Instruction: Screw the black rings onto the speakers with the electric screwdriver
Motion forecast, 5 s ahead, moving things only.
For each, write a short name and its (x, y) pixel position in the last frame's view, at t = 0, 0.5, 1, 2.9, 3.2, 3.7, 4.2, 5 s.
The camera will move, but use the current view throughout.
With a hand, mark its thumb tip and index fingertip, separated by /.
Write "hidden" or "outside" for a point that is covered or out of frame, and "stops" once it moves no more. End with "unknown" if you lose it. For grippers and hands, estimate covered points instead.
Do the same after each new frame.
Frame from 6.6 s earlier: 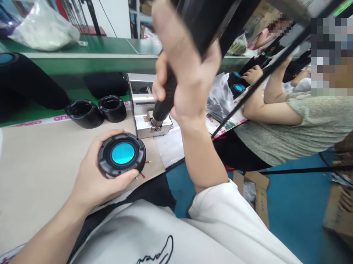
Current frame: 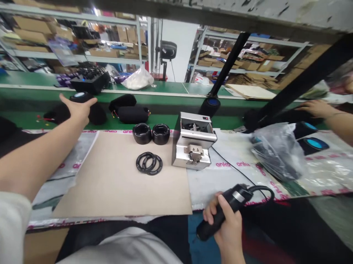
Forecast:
black electric screwdriver: (222, 213) (222, 213) (221, 214) (149, 175) (161, 155) (148, 158) (135, 166) (121, 157)
black speaker with blue end: (132, 114) (132, 114) (132, 114) hidden (109, 158) (96, 168) (96, 177) (109, 178)
black plastic ring: (149, 163) (149, 163) (149, 163) (149, 163) (149, 163) (138, 159) (121, 154) (114, 173)
right hand: (217, 194)/(216, 195) (215, 194)/(215, 199) (215, 194)/(216, 197) (126, 183)/(135, 171) (151, 170)/(158, 156) (151, 169)/(148, 155) (108, 170)/(130, 153) (100, 195)/(106, 155)

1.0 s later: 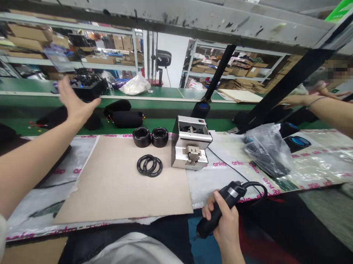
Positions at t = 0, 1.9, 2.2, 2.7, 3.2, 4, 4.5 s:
black electric screwdriver: (220, 210) (152, 175) (162, 156) (149, 160) (139, 166) (127, 157) (130, 160)
black speaker with blue end: (128, 120) hidden (111, 161) (99, 171) (100, 179) (111, 180) (113, 182)
black plastic ring: (149, 165) (149, 165) (149, 165) (139, 161) (123, 156) (117, 175) (118, 180)
right hand: (213, 191)/(214, 195) (131, 183)/(138, 172) (153, 171)/(159, 157) (152, 171)/(148, 157) (114, 171)/(134, 154) (108, 194)/(111, 157) (108, 197)/(112, 155)

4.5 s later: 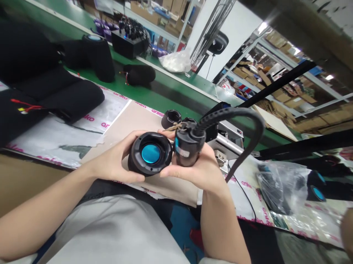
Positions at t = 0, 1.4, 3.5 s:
black electric screwdriver: (188, 145) (202, 159) outside
black plastic ring: hidden (172, 149) (147, 157)
left hand: (146, 177)/(157, 134) (147, 187)/(162, 136) (157, 174)/(160, 142)
right hand: (156, 170)/(166, 131) (171, 155)/(181, 141) outside/(347, 192)

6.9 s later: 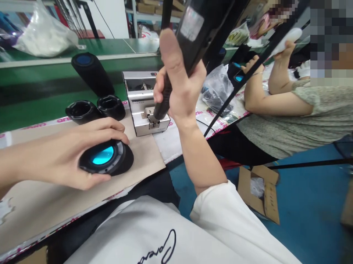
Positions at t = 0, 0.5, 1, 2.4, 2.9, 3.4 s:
black electric screwdriver: (185, 51) (166, 65) (166, 53) hidden hidden hidden
black speaker with blue end: (108, 158) (108, 158) (102, 155) (101, 150) (100, 155) (100, 155)
black plastic ring: (102, 157) (103, 156) (95, 153) (99, 149) (99, 151) (96, 151)
left hand: (112, 171)/(130, 145) (112, 166)/(129, 150) (110, 161)/(120, 146) (114, 162)/(116, 136) (118, 166)/(119, 138) (118, 169)/(120, 142)
right hand: (151, 33)/(160, 70) (143, 44)/(155, 79) (137, 37)/(152, 71) unknown

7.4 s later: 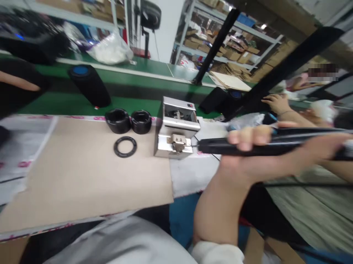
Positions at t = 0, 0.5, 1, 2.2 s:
black electric screwdriver: (270, 144) (261, 145) (251, 146) (143, 156)
black speaker with blue end: hidden (40, 81) (23, 83) (23, 83)
black speaker with blue end: (90, 86) (90, 86) (84, 84) (63, 192)

